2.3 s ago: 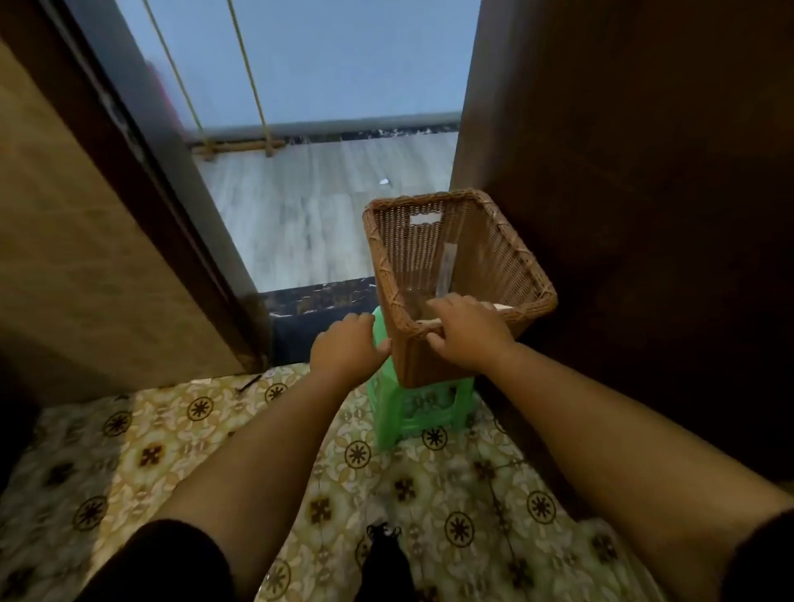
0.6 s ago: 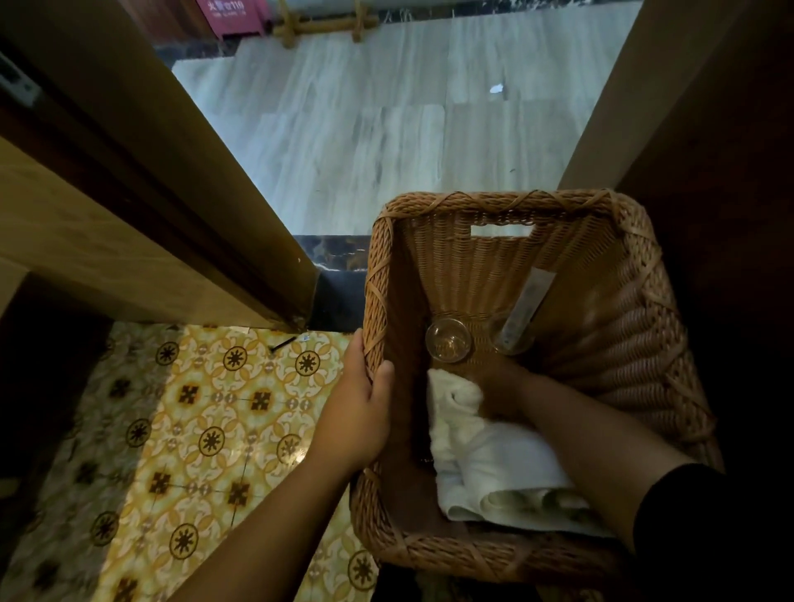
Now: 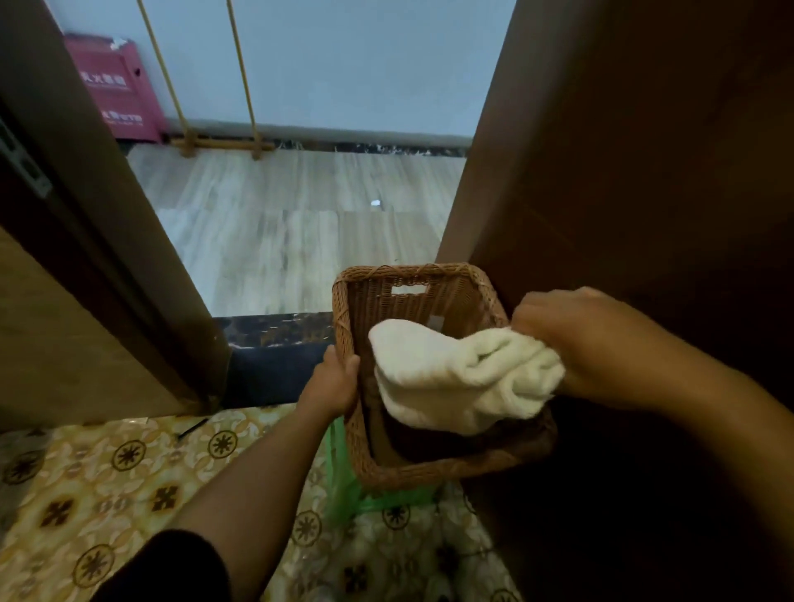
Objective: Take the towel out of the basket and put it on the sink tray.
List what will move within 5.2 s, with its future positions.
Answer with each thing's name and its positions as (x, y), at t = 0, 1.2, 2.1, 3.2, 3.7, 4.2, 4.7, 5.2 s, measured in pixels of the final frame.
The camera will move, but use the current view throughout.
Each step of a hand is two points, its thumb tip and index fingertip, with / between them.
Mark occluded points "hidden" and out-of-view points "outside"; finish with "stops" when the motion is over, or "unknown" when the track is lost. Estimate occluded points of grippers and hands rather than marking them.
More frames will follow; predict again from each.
white folded towel: (462, 376) outside outside outside outside outside outside outside
left hand: (355, 352)/(341, 348) outside outside outside outside outside outside outside
right hand: (512, 373)/(525, 355) outside outside outside outside outside outside outside

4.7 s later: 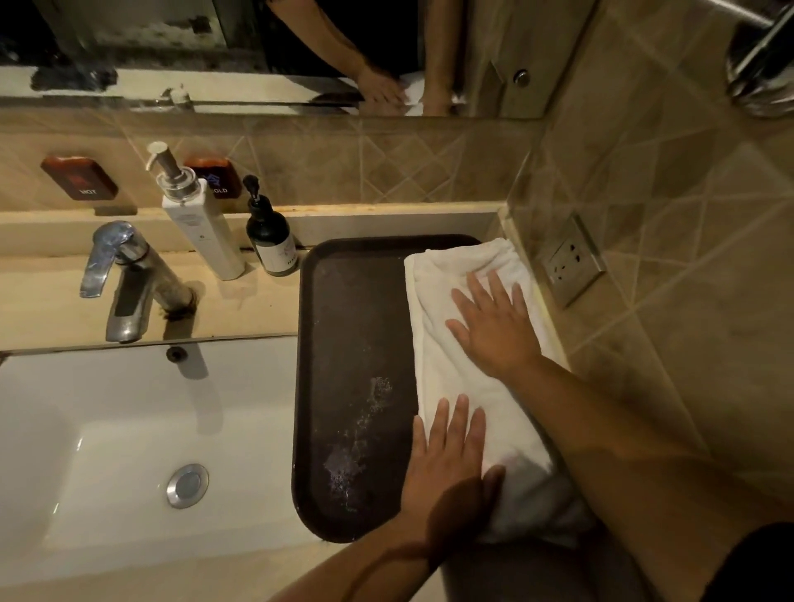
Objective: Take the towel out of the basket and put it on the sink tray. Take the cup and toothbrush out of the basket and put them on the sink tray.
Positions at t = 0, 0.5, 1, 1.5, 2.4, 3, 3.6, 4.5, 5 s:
white folded towel: (490, 391) (494, 370) stops
left hand: (497, 469)/(473, 424) (474, 442)/(458, 395) (458, 485)/(451, 447) outside unknown
right hand: (447, 319)/(456, 285) (452, 315)/(461, 286) (500, 510)/(530, 468) outside unknown

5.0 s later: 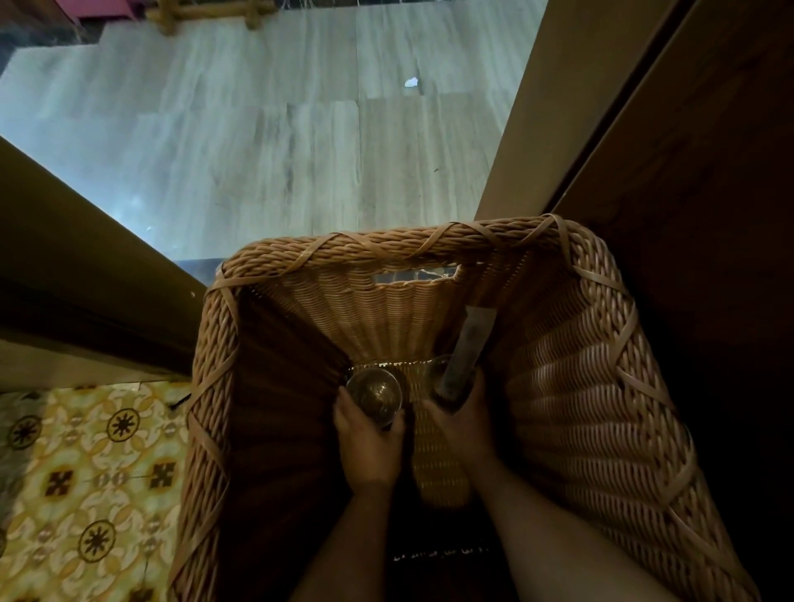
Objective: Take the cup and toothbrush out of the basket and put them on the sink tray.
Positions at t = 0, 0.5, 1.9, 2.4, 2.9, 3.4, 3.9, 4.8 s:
clear plastic cup: (375, 392) (315, 452) outside outside outside outside outside outside
clear plastic cup: (449, 381) (495, 434) outside outside outside outside outside outside
toothbrush in white wrapper: (465, 353) (506, 345) outside outside outside outside outside hidden
left hand: (402, 413)/(339, 387) (378, 521)/(219, 428) unknown
right hand: (417, 404)/(470, 365) (445, 505)/(541, 338) outside outside outside outside outside outside

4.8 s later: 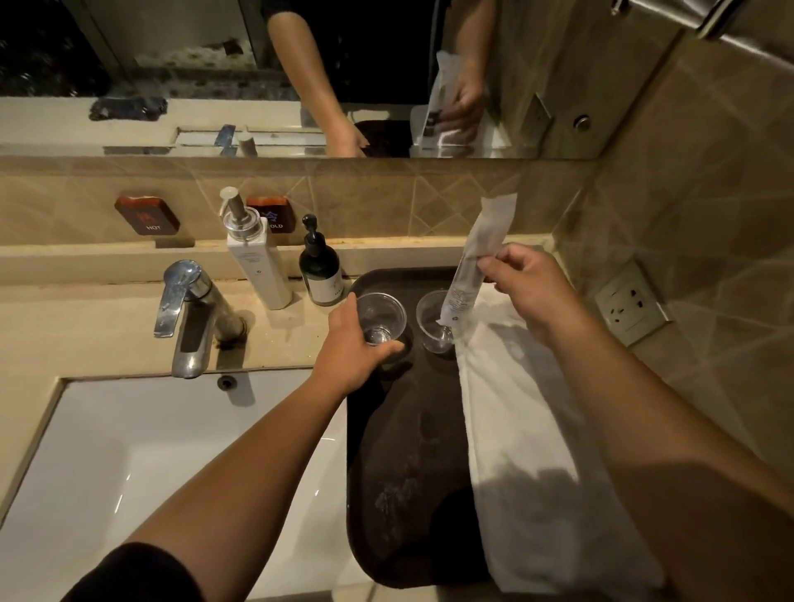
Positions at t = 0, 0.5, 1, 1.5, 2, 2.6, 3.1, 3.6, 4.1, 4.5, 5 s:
toothbrush in white wrapper: (478, 261) (443, 391) (411, 490) (414, 484) (410, 467) (409, 470) (410, 488) (396, 483) stops
left hand: (403, 343)/(357, 294) (429, 427)/(435, 440) (410, 504)/(408, 540) (410, 517)/(402, 517) (434, 545)/(432, 486) (433, 548)/(427, 487) (418, 515)/(405, 457) (369, 506)/(355, 462) (350, 516)/(331, 467) (300, 515)/(282, 468) (228, 527)/(206, 485)
right hand: (477, 260)/(476, 268) (450, 355)/(452, 373) (425, 442)/(433, 459) (421, 432)/(431, 448) (415, 433)/(408, 434) (409, 377)/(405, 365) (417, 411)/(410, 397) (381, 514)/(403, 439) (369, 521)/(391, 457) (342, 501)/(361, 437) (265, 507)/(285, 447)

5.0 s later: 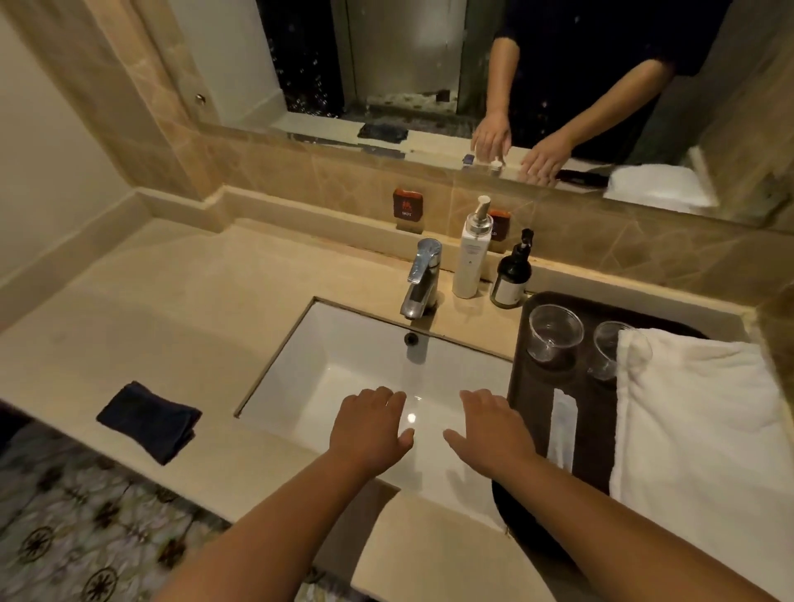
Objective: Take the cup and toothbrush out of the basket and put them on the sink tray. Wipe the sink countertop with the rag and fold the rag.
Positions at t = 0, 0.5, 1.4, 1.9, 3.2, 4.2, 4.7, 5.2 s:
dark navy rag: (150, 421) (140, 431) (110, 451) (176, 239) (59, 417) (170, 366) (50, 459) (199, 282)
left hand: (414, 427)/(401, 395) (155, 383)/(154, 362) (64, 328)/(43, 323) (65, 331)/(51, 320) stops
right hand: (439, 427)/(457, 394) (198, 422)/(228, 388) (93, 472)/(83, 464) (209, 240)/(194, 225) (73, 406)/(82, 394) (185, 391)/(180, 366) (83, 468)/(69, 439) (234, 272)/(230, 264)

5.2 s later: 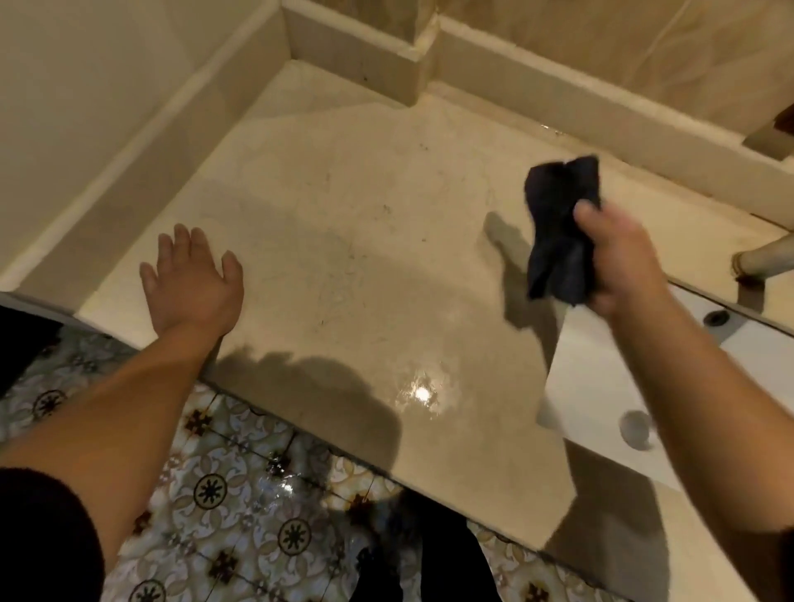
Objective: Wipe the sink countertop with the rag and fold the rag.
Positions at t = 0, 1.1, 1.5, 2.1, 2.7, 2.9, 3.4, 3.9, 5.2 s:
dark navy rag: (562, 230) (438, 484) (405, 540) (517, 176) (399, 433) (372, 472) outside outside (548, 427)
left hand: (225, 255)/(190, 232) (226, 256)/(189, 231) (227, 255)/(191, 231) (225, 255)/(191, 233) (226, 255)/(192, 233) (233, 269)/(213, 257) outside/(432, 555) (505, 554)/(468, 564) (483, 436)/(608, 437)
right hand: (576, 208)/(564, 191) (433, 534)/(411, 473) (412, 508)/(390, 492) (493, 187)/(495, 173) (375, 460)/(361, 421) (371, 480)/(349, 457) outside/(407, 578) (674, 568)/(547, 542) (577, 367)/(573, 334)

